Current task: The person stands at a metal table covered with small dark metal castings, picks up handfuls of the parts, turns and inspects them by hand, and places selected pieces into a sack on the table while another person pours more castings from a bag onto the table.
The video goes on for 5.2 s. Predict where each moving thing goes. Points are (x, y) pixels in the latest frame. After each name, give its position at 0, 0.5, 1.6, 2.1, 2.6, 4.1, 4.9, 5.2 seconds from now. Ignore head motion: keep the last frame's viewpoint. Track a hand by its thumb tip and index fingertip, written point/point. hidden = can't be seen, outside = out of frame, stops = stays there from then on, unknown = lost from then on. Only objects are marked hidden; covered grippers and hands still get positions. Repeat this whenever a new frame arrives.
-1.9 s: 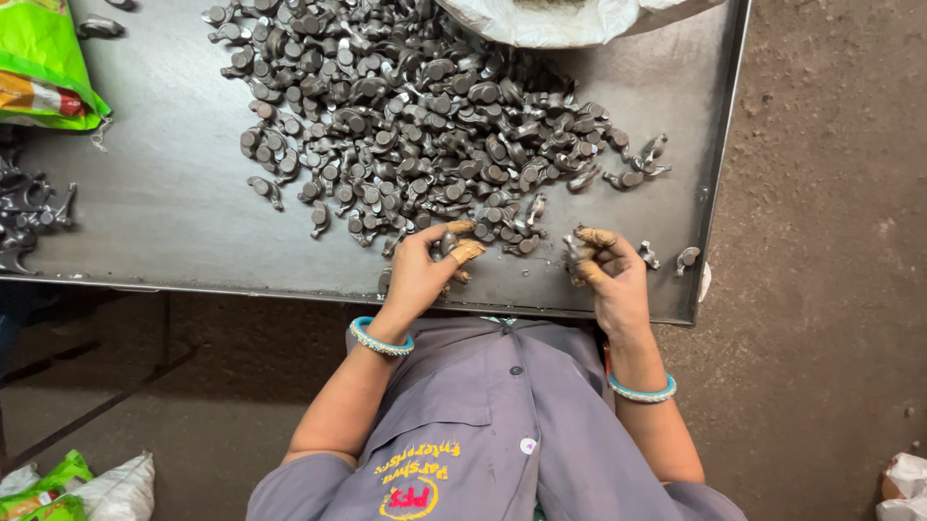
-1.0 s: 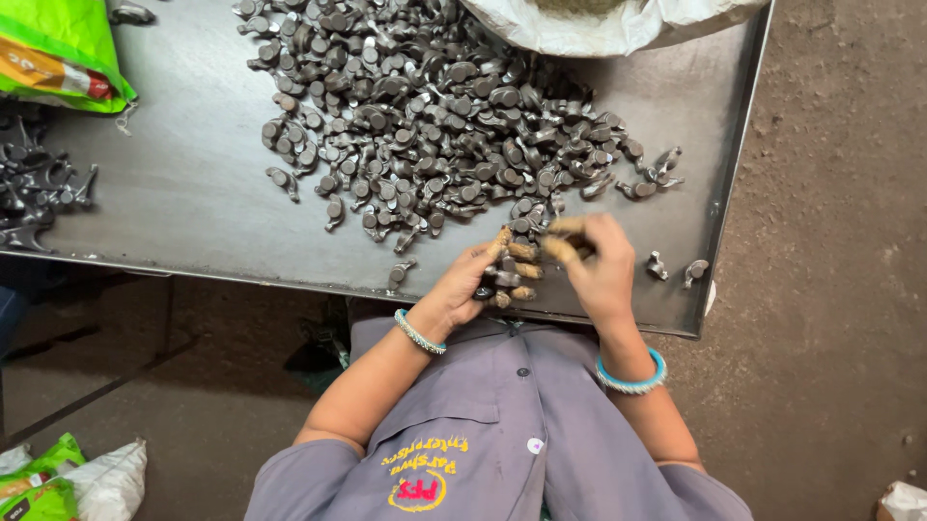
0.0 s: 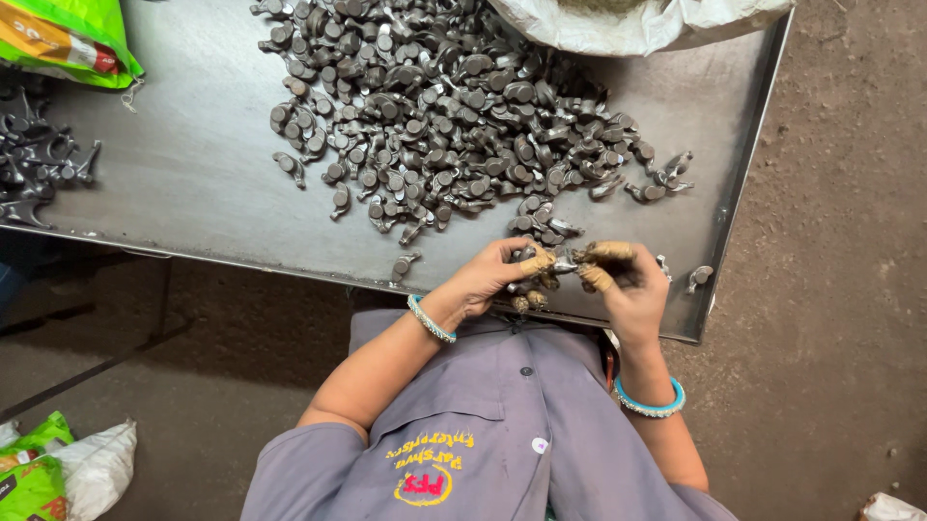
handful of dark metal castings: (519, 275) (522, 286) (498, 266) (509, 233) hidden hidden hidden hidden
small dark metal casting: (565, 263) (541, 278) hidden hidden hidden hidden hidden hidden
small dark metal casting: hidden hidden (583, 259) (545, 231) hidden hidden hidden hidden
small dark metal casting: hidden hidden hidden hidden hidden (550, 220) (573, 244) (562, 248)
left hand: (542, 260)/(552, 261) (533, 251)/(553, 267) (502, 236)/(521, 234) (511, 196)/(541, 194) outside (502, 221)/(516, 231) (539, 264)/(536, 239) (540, 251)/(538, 245)
right hand: (587, 266)/(598, 250) (569, 274)/(574, 259) (597, 266)/(597, 242) (553, 231)/(561, 215) (567, 238)/(583, 217) (556, 235)/(554, 215) (592, 243)/(598, 230) (584, 246)/(583, 230)

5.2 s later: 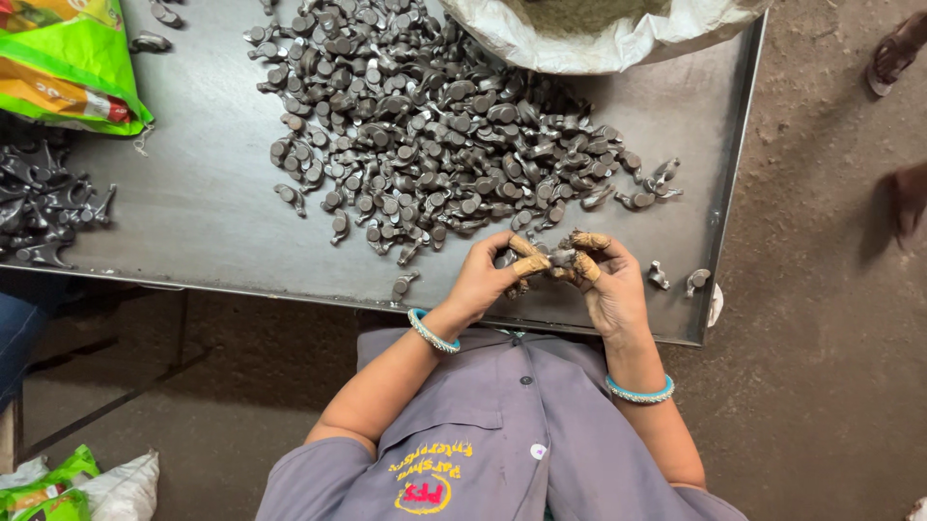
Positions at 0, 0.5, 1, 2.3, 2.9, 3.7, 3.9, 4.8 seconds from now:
handful of dark metal castings: (508, 262) (513, 265) (494, 250) (489, 250) (500, 260) (496, 261) (501, 263) (518, 277)
small dark metal casting: (561, 259) (541, 260) hidden hidden hidden hidden hidden hidden
small dark metal casting: hidden hidden hidden (551, 268) (592, 258) hidden hidden hidden
left hand: (539, 263)/(537, 257) (513, 236)/(532, 248) (491, 217)/(508, 227) (475, 222)/(508, 230) (490, 232)/(522, 242) (482, 230)/(513, 235) (487, 231)/(518, 237) (507, 241)/(541, 255)
right hand: (583, 256)/(581, 241) (562, 261)/(563, 247) (534, 255)/(557, 235) (551, 279)/(561, 255) (603, 260)/(591, 249) (556, 265)/(567, 238) (552, 261)/(563, 241) (576, 221)/(596, 202)

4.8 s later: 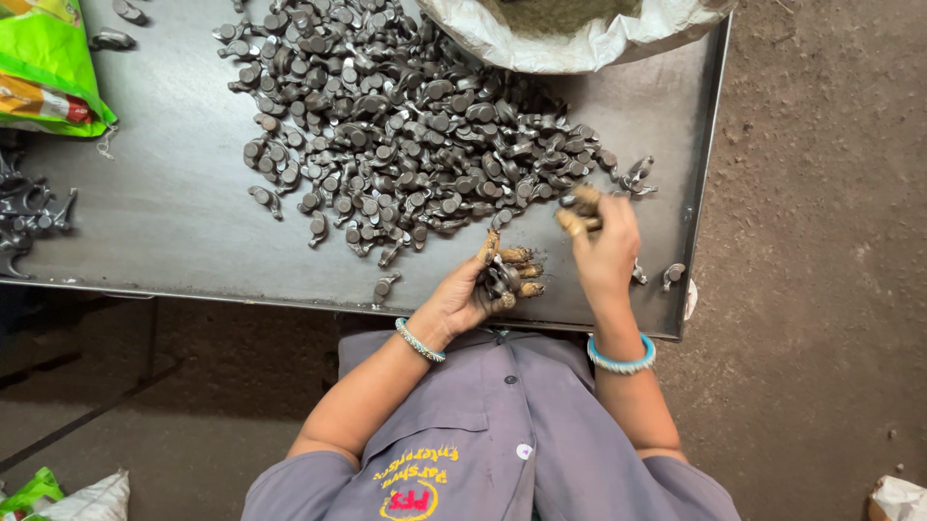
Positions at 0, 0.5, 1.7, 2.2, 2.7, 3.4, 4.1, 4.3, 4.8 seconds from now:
handful of dark metal castings: (500, 276) (499, 277) (517, 212) hidden hidden hidden hidden hidden hidden
small dark metal casting: (575, 203) (579, 231) hidden hidden hidden hidden hidden hidden hidden
small dark metal casting: hidden hidden hidden hidden (564, 220) (584, 254) hidden hidden hidden
small dark metal casting: hidden hidden hidden hidden hidden hidden (560, 233) (557, 237) (548, 263)
left hand: (488, 241)/(522, 254) (488, 246)/(516, 256) (512, 160)/(546, 164) (585, 32)/outside (515, 236)/(516, 185) (521, 252)/(534, 202) (502, 240)/(516, 253) (514, 256)/(515, 249) (530, 262)/(534, 254)
right hand: (556, 220)/(574, 201) (557, 237)/(579, 222) (578, 192)/(573, 165) (577, 208)/(578, 178) (584, 235)/(568, 199) (593, 256)/(578, 242) (570, 243)/(573, 223) (572, 241)/(577, 224) (562, 266)/(564, 251)

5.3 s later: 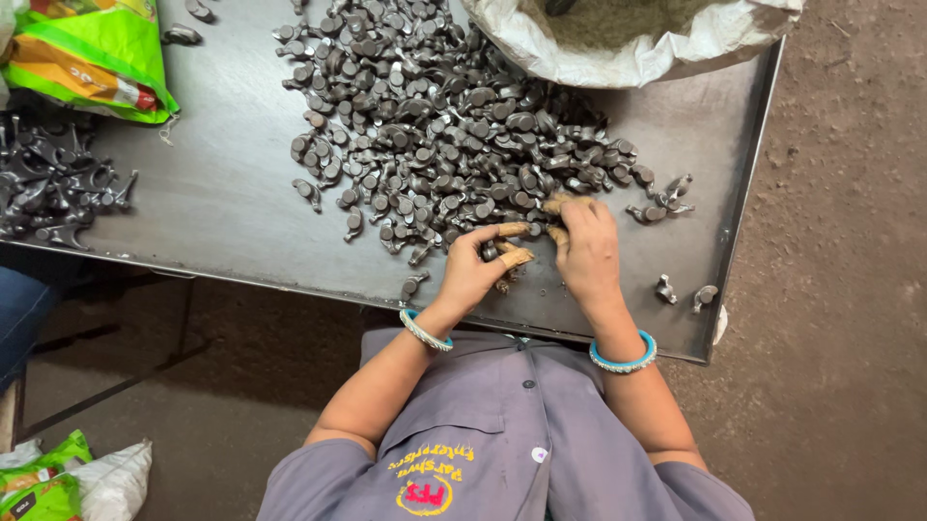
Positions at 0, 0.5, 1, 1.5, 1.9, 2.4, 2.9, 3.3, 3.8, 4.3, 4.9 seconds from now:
handful of dark metal castings: (490, 253) (515, 265) (526, 280) (503, 257) (517, 270) (522, 282) (510, 271) (513, 274) (532, 264) outside hidden
small dark metal casting: (552, 216) (585, 255) (569, 272) hidden hidden hidden hidden hidden hidden hidden hidden
small dark metal casting: hidden hidden hidden (572, 263) (592, 267) (563, 268) hidden hidden hidden hidden hidden
small dark metal casting: hidden hidden (564, 244) (564, 244) (564, 244) (564, 244) (571, 237) (587, 256) hidden hidden hidden
small dark metal casting: hidden hidden hidden hidden hidden hidden hidden hidden hidden (563, 212) (569, 248)
left hand: (523, 254)/(524, 232) (550, 279)/(542, 246) (552, 272)/(556, 275) (523, 246)/(532, 240) (545, 273)/(552, 249) (515, 243)/(544, 257) (504, 234)/(527, 245) (508, 240)/(535, 244) (532, 227)/(550, 237) outside (558, 254)/(557, 235)
right hand: (562, 234)/(555, 208) (603, 260)/(615, 246) (586, 279)/(591, 261) (554, 274)/(590, 243) (592, 277)/(607, 253) (566, 272)/(576, 255) (567, 252)/(589, 236) (596, 256)/(583, 244) (577, 244)/(583, 232) (566, 231)/(563, 203) (569, 263)/(582, 242)

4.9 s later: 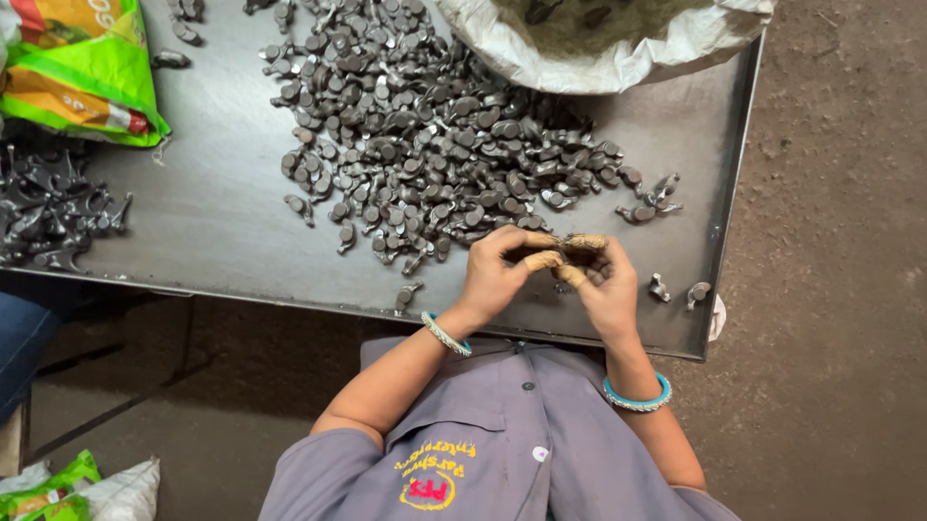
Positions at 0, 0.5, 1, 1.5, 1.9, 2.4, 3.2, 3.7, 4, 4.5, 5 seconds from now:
handful of dark metal castings: hidden hidden (488, 259) (503, 265) (510, 265) (502, 281) (508, 280) (504, 266) (519, 271) (510, 280) (497, 269)
small dark metal casting: (562, 250) (558, 278) hidden hidden hidden hidden hidden hidden hidden hidden hidden
small dark metal casting: hidden hidden (527, 220) (558, 259) (562, 270) hidden hidden hidden hidden hidden hidden
small dark metal casting: hidden hidden hidden hidden hidden (587, 179) (555, 274) hidden hidden hidden hidden
small dark metal casting: hidden hidden hidden hidden hidden hidden hidden (568, 234) (579, 254) (538, 268) hidden
small dark metal casting: hidden hidden hidden hidden hidden hidden hidden hidden (546, 223) (546, 223) (565, 220)
left hand: (551, 257)/(550, 238) (533, 266)/(536, 266) (509, 249)/(509, 247) (541, 271)/(534, 254) (533, 260)/(535, 258) (513, 242)/(526, 254) (510, 236)/(538, 248) (529, 263)/(525, 228) (544, 272)/(544, 238) (512, 240)/(537, 252) (490, 227)/(524, 246)
right hand: (564, 265)/(576, 244) (573, 270)/(570, 266) (528, 233)/(534, 201) (575, 257)/(568, 242) (573, 263)/(568, 254) (573, 186)/(591, 159) (569, 260)/(561, 251) (559, 243)/(565, 221) (593, 263)/(605, 235) (553, 261)/(557, 241) (553, 227)/(564, 210)

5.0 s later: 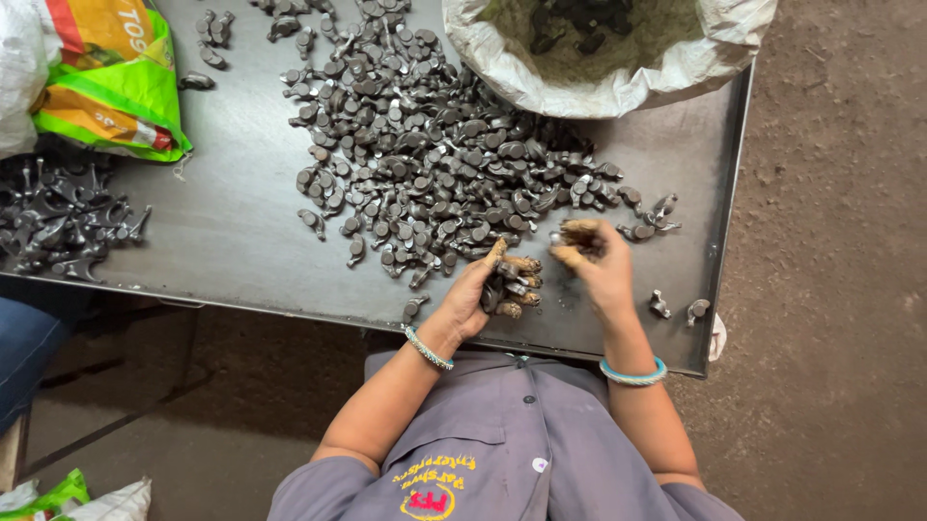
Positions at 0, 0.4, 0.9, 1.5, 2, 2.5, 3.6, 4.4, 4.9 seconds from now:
handful of dark metal castings: (501, 285) (509, 285) (522, 288) hidden hidden hidden hidden hidden hidden
small dark metal casting: (568, 239) (591, 266) hidden hidden hidden hidden hidden hidden hidden
small dark metal casting: hidden hidden hidden (602, 233) (570, 279) (566, 293) hidden (515, 283) (516, 281)
small dark metal casting: hidden hidden hidden hidden hidden hidden (606, 276) (679, 277) (677, 285)
left hand: (495, 245)/(527, 263) (499, 243)/(535, 263) (511, 243)/(543, 259) (566, 1)/outside (564, 292)/(567, 263) (547, 279)/(554, 283) (559, 281)/(567, 252) (544, 285)/(546, 262) (549, 286)/(539, 262)
right hand: (555, 245)/(566, 228) (600, 252)/(582, 247) (591, 216)/(603, 195) (597, 233)/(606, 218) (590, 285)/(592, 271) (586, 292)/(579, 289) (614, 274)/(600, 260) (682, 283)/(689, 270) (560, 264)/(567, 251)

